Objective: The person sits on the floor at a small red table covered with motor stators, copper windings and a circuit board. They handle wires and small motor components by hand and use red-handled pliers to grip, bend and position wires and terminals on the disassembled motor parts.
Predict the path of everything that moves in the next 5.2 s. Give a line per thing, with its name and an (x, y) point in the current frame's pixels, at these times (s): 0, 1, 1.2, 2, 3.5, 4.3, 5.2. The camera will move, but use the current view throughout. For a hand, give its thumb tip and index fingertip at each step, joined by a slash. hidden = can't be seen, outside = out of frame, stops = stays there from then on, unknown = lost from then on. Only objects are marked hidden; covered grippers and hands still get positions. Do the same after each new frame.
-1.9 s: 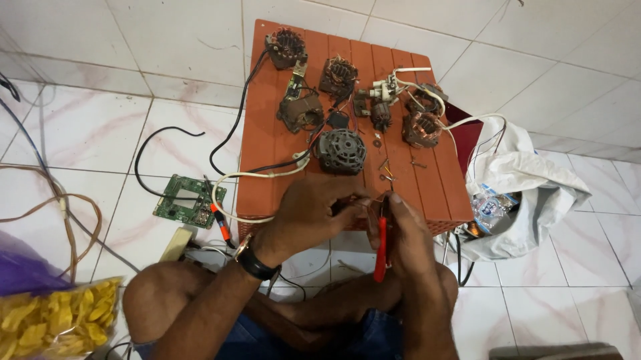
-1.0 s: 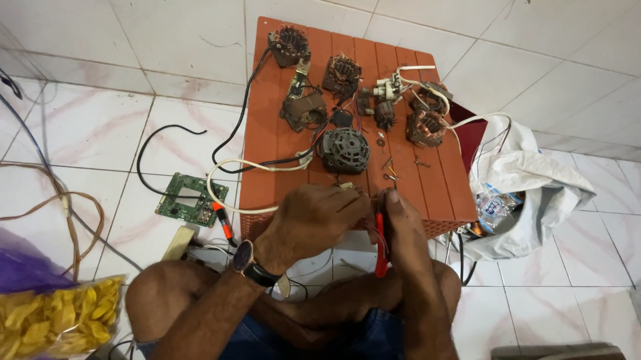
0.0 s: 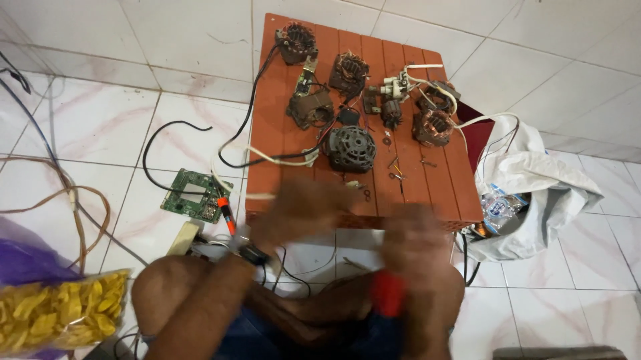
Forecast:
red-handled pliers: (389, 280) hidden hidden (386, 240) (389, 215) (372, 241) (371, 267)
white power cable: (220, 160) (221, 170) (219, 169) (222, 179) (217, 173) (218, 167) (218, 166)
left hand: (345, 210)/(351, 209) (367, 187)/(365, 183) (363, 190)/(368, 182) (375, 196)/(372, 194) (363, 201)/(355, 206) (364, 201)/(342, 217) (362, 212)/(354, 217)
right hand: (426, 217)/(431, 229) (395, 191)/(386, 202) (395, 190)/(390, 206) (406, 196)/(383, 213) (370, 209)/(379, 205) (392, 201)/(369, 222) (395, 208)/(382, 240)

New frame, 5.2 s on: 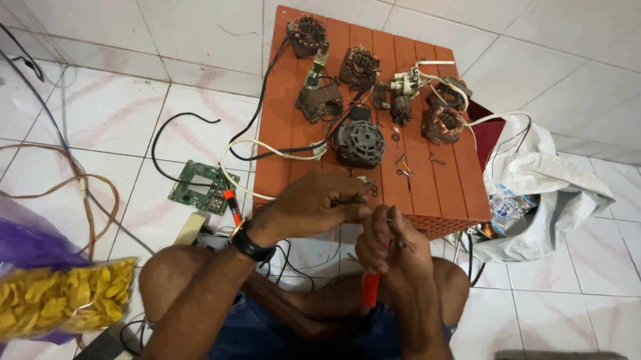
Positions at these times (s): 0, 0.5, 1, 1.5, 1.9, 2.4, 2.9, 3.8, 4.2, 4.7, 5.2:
red-handled pliers: (376, 265) (377, 270) (380, 258) (377, 253) (391, 231) (377, 259) (380, 286) (430, 224) (411, 226) (390, 227) (386, 227)
left hand: (368, 209)/(360, 215) (369, 217)/(361, 215) (367, 212)/(362, 206) (354, 211)/(361, 203) (356, 206)/(364, 199) (350, 200)/(357, 210) (351, 222)/(364, 217) (362, 188)/(355, 198) (369, 204)/(363, 198) (365, 191)/(358, 194) (367, 196)/(359, 200)
right hand: (403, 206)/(389, 238) (401, 214)/(387, 239) (398, 207)/(382, 234) (398, 202)/(376, 226) (372, 209)/(372, 215) (394, 206)/(381, 226) (409, 219)/(399, 242) (402, 204)/(418, 195) (404, 179)/(389, 195) (403, 184)/(376, 199) (393, 187)/(373, 210)

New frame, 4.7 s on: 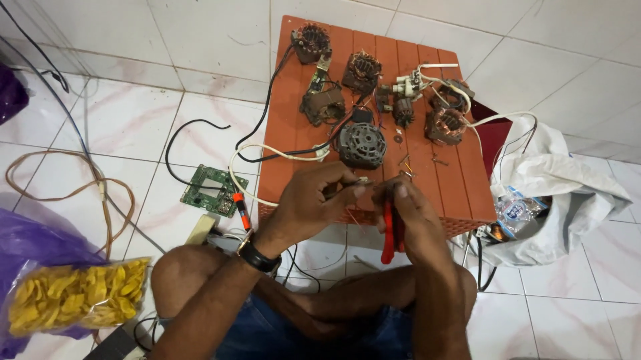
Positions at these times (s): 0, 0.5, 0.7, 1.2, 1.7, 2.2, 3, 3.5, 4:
red-handled pliers: (389, 224) (385, 224) (384, 230) (380, 255) (381, 249) (389, 258) (375, 265) (490, 214) (410, 242)
white power cable: (230, 163) (231, 162) (232, 161) (232, 155) (232, 154) (228, 155) (230, 151) (227, 152) (234, 149)
left hand: (363, 188)/(357, 191) (364, 192)/(358, 197) (361, 191)/(359, 197) (364, 194)/(358, 201) (362, 194)/(357, 195) (365, 191)/(367, 194) (349, 199)/(361, 207) (323, 167)/(320, 163) (368, 161)/(356, 162)
right hand: (401, 182)/(376, 198) (391, 185)/(372, 208) (392, 186)/(377, 216) (391, 200)/(380, 229) (396, 195)/(373, 221) (382, 188)/(369, 212) (394, 201)/(386, 227) (524, 171)/(519, 172) (401, 172)/(401, 182)

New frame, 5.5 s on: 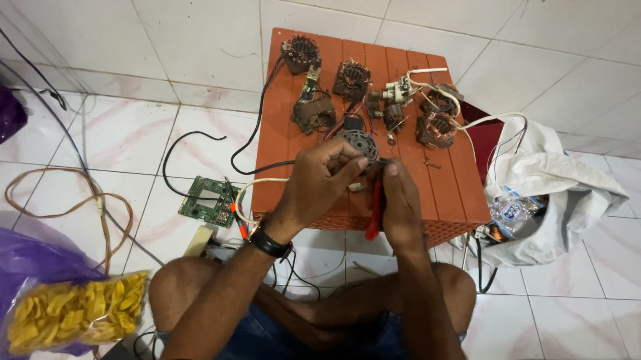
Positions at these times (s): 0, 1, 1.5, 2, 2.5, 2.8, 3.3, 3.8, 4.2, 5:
red-handled pliers: (377, 202) (371, 203) (371, 209) hidden hidden hidden (379, 182) (382, 203) (386, 190) (373, 195)
white power cable: (239, 195) (238, 188) (239, 187) (237, 186) (244, 184) (287, 197) (284, 190) (238, 182) (225, 189) (231, 188)
left hand: (363, 160)/(363, 164) (368, 160)/(370, 159) (364, 160)/(365, 160) (361, 160)/(354, 161) (352, 136)/(351, 145) (351, 135)/(350, 144) (358, 138)/(348, 147) (365, 149)/(360, 153) (354, 140)/(346, 148) (356, 150)/(350, 159)
right hand: (396, 161)/(372, 181) (389, 161)/(369, 178) (385, 163)/(369, 184) (394, 159)/(383, 181) (370, 142)/(379, 141) (366, 135)/(363, 142) (374, 133)/(368, 159) (392, 142)/(383, 168) (395, 144)/(376, 160) (379, 149)/(357, 158)

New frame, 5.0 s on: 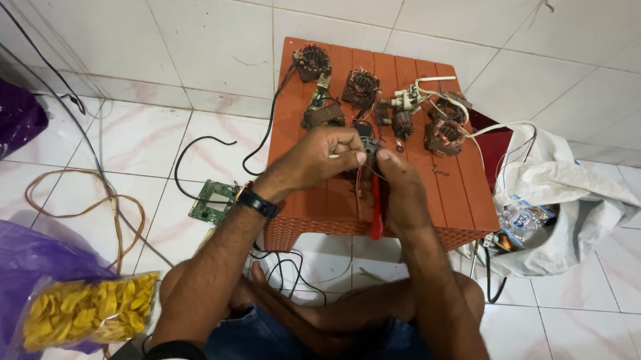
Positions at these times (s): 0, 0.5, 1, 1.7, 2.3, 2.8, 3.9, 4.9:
red-handled pliers: (378, 200) (373, 209) (396, 246) (415, 159) (410, 136) (410, 141) (415, 104) (405, 111)
white power cable: (242, 190) (245, 190) (279, 169) (298, 175) (263, 144) (267, 138) (269, 133) (265, 155)
left hand: (362, 156)/(356, 165) (363, 161)/(360, 165) (311, 127)/(312, 122) (351, 122)/(354, 122) (379, 77)/(379, 86) (365, 80)/(372, 65) (379, 96)/(381, 80) (379, 83)/(379, 84)
right hand: (383, 155)/(363, 165) (384, 156)/(368, 180) (451, 186)/(436, 203) (394, 159)/(419, 160) (404, 79)/(392, 98) (403, 85)/(393, 100) (380, 96)/(386, 94) (381, 103)/(379, 105)

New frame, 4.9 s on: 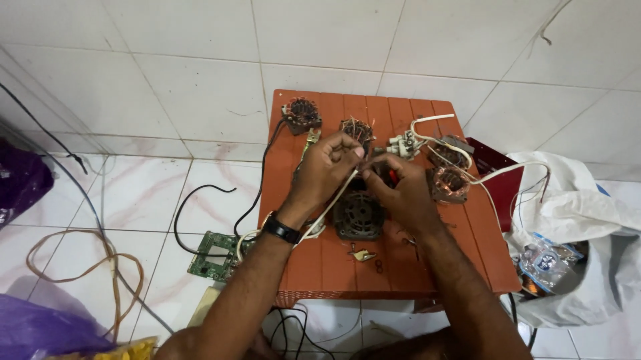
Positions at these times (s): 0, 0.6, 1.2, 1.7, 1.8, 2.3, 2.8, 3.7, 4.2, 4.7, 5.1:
red-handled pliers: (394, 178) (389, 214) (385, 221) (389, 197) (390, 192) (366, 165) hidden hidden hidden (385, 193) (385, 188)
white power cable: (243, 239) (241, 240) (240, 241) (234, 230) (233, 232) (235, 233) (248, 222) stops
left hand: (362, 151)/(363, 151) (362, 155)/(362, 158) (357, 153)/(361, 159) (334, 126)/(336, 126) (336, 127)/(340, 129) (335, 127)/(341, 128) (356, 152)/(362, 132) (353, 152)/(358, 135) (356, 157)/(360, 142) stops
right hand: (367, 171)/(365, 172) (370, 187)/(383, 206) (363, 189)/(372, 210) (353, 214)/(353, 207) (356, 195)/(362, 182) (332, 167)/(347, 154) (366, 144)/(367, 163) (374, 144)/(362, 166) (376, 145)/(368, 176) (374, 147)/(369, 185) (375, 142)/(369, 179)

